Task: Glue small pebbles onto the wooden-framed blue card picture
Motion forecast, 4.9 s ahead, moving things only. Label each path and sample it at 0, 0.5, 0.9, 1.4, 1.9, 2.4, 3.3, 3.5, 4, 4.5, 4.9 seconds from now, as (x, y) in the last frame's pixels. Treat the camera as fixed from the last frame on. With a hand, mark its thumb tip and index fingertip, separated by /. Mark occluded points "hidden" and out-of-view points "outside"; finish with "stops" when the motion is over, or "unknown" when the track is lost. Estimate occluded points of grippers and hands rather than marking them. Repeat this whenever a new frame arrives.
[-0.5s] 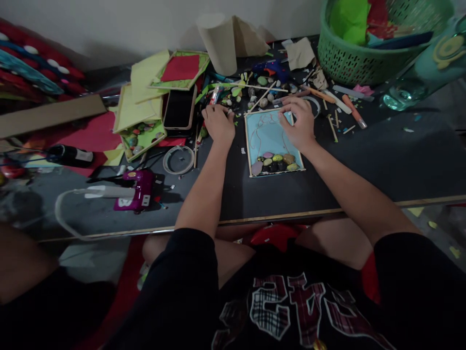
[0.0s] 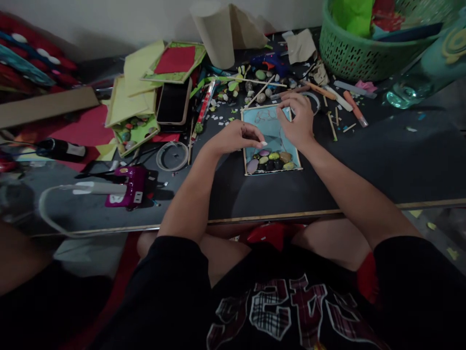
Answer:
small pale pebble: (263, 144) (255, 151) (258, 150) (260, 150) (259, 150) (255, 149) (277, 148) (278, 146) (236, 118) hidden hidden
left hand: (265, 148)/(264, 143) (255, 149)/(255, 150) (257, 153)/(260, 148) (260, 153)/(262, 150) (260, 151)/(261, 149) (255, 150)/(257, 146) (274, 147)/(276, 147) (273, 145)/(275, 144) (235, 109)/(237, 111) (232, 103)/(230, 97) (233, 102)/(225, 94)

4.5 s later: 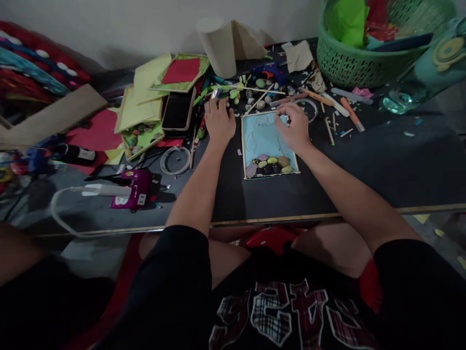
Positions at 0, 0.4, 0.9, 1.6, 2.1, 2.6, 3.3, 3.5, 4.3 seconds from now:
small dark gray pebble: hidden hidden hidden (225, 108) (279, 143) (278, 147) stops
left hand: (233, 109)/(231, 104) (234, 108)/(226, 101) (232, 109)/(230, 102) (229, 112)/(229, 105) (276, 142)/(275, 140) (275, 148)/(280, 149) (277, 149)/(280, 149) (275, 153)/(280, 152) (280, 150)/(276, 151)

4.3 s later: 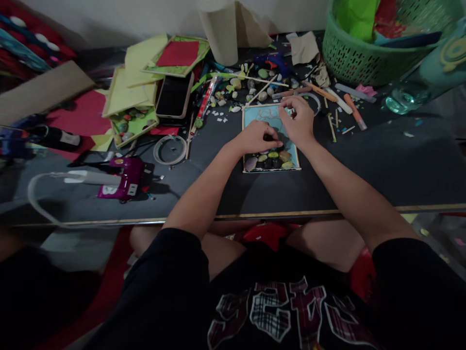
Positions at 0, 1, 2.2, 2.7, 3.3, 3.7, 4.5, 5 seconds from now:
small dark gray pebble: (281, 145) (280, 147) (269, 144) (275, 146) (275, 133) (272, 146) (270, 114) (271, 114)
left hand: (281, 145)/(277, 146) (280, 152)/(278, 147) (268, 143)/(263, 145) (273, 148)/(275, 147) (273, 137)/(278, 140) (269, 148)/(275, 147) (270, 109)/(269, 118) (271, 107)/(270, 116)
right hand: (277, 107)/(280, 112) (275, 107)/(280, 112) (276, 107)/(279, 112) (274, 106)/(279, 112) (277, 106)/(281, 110) (276, 106)/(280, 111) (268, 116)/(273, 116) (270, 115)/(273, 116)

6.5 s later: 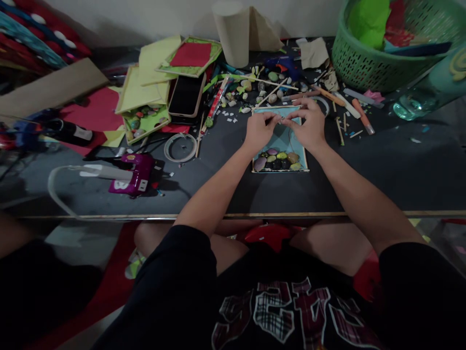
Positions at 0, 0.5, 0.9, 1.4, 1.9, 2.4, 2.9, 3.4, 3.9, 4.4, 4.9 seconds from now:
small dark gray pebble: (281, 120) (282, 121) (281, 119) (282, 116) (284, 116) (280, 119) (279, 137) (275, 139) (277, 138) (275, 135) (275, 132)
small white adhesive piece: (282, 120) (282, 121) (282, 119) (283, 117) (284, 115) (280, 118) hidden hidden hidden (275, 134) (275, 131)
left hand: (278, 117)/(280, 122) (279, 117)/(279, 122) (278, 117)/(279, 121) (281, 115)/(282, 121) (282, 116)/(283, 116) (277, 124)/(276, 131) (274, 135)/(279, 129) (271, 144)/(274, 135) (275, 142)/(281, 135) (274, 140)/(275, 133) (274, 137)/(275, 129)
right hand: (277, 119)/(285, 120) (276, 120)/(283, 122) (276, 118)/(285, 121) (288, 109)/(288, 113) (282, 116)/(283, 113) (286, 125)/(283, 120) (281, 141)/(279, 132) (272, 141)/(279, 141) (279, 136)/(283, 142) (277, 137)/(276, 137) (274, 132)/(274, 135)

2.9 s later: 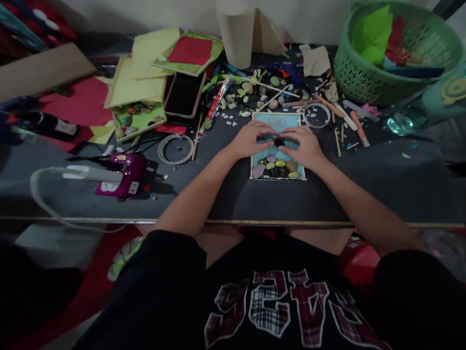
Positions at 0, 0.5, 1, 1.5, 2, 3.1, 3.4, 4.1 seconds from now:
right hand: (279, 146)/(278, 138) (271, 146)/(277, 146) (278, 142)/(281, 147) (275, 142)/(275, 142) (273, 138)/(273, 140) (276, 142)/(273, 137) (277, 145)/(273, 137) (270, 145)/(272, 137)

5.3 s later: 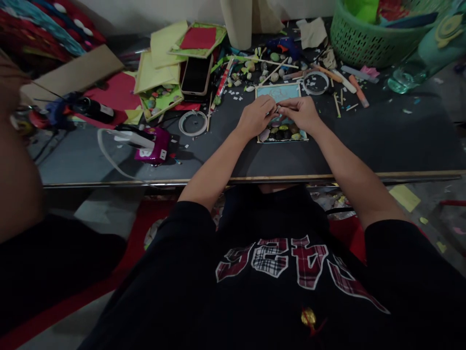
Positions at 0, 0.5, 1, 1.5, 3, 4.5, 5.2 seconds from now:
left hand: (279, 114)/(277, 112) (279, 114)/(279, 108) (277, 110)/(276, 107) (276, 108)/(275, 109) (278, 110)/(276, 108) (272, 104)/(272, 105) (255, 94)/(252, 93)
right hand: (273, 111)/(274, 107) (274, 115)/(274, 109) (276, 111)/(276, 103) (274, 113)/(275, 105) (280, 109)/(274, 106) (280, 105)/(277, 102) (278, 112)/(283, 112)

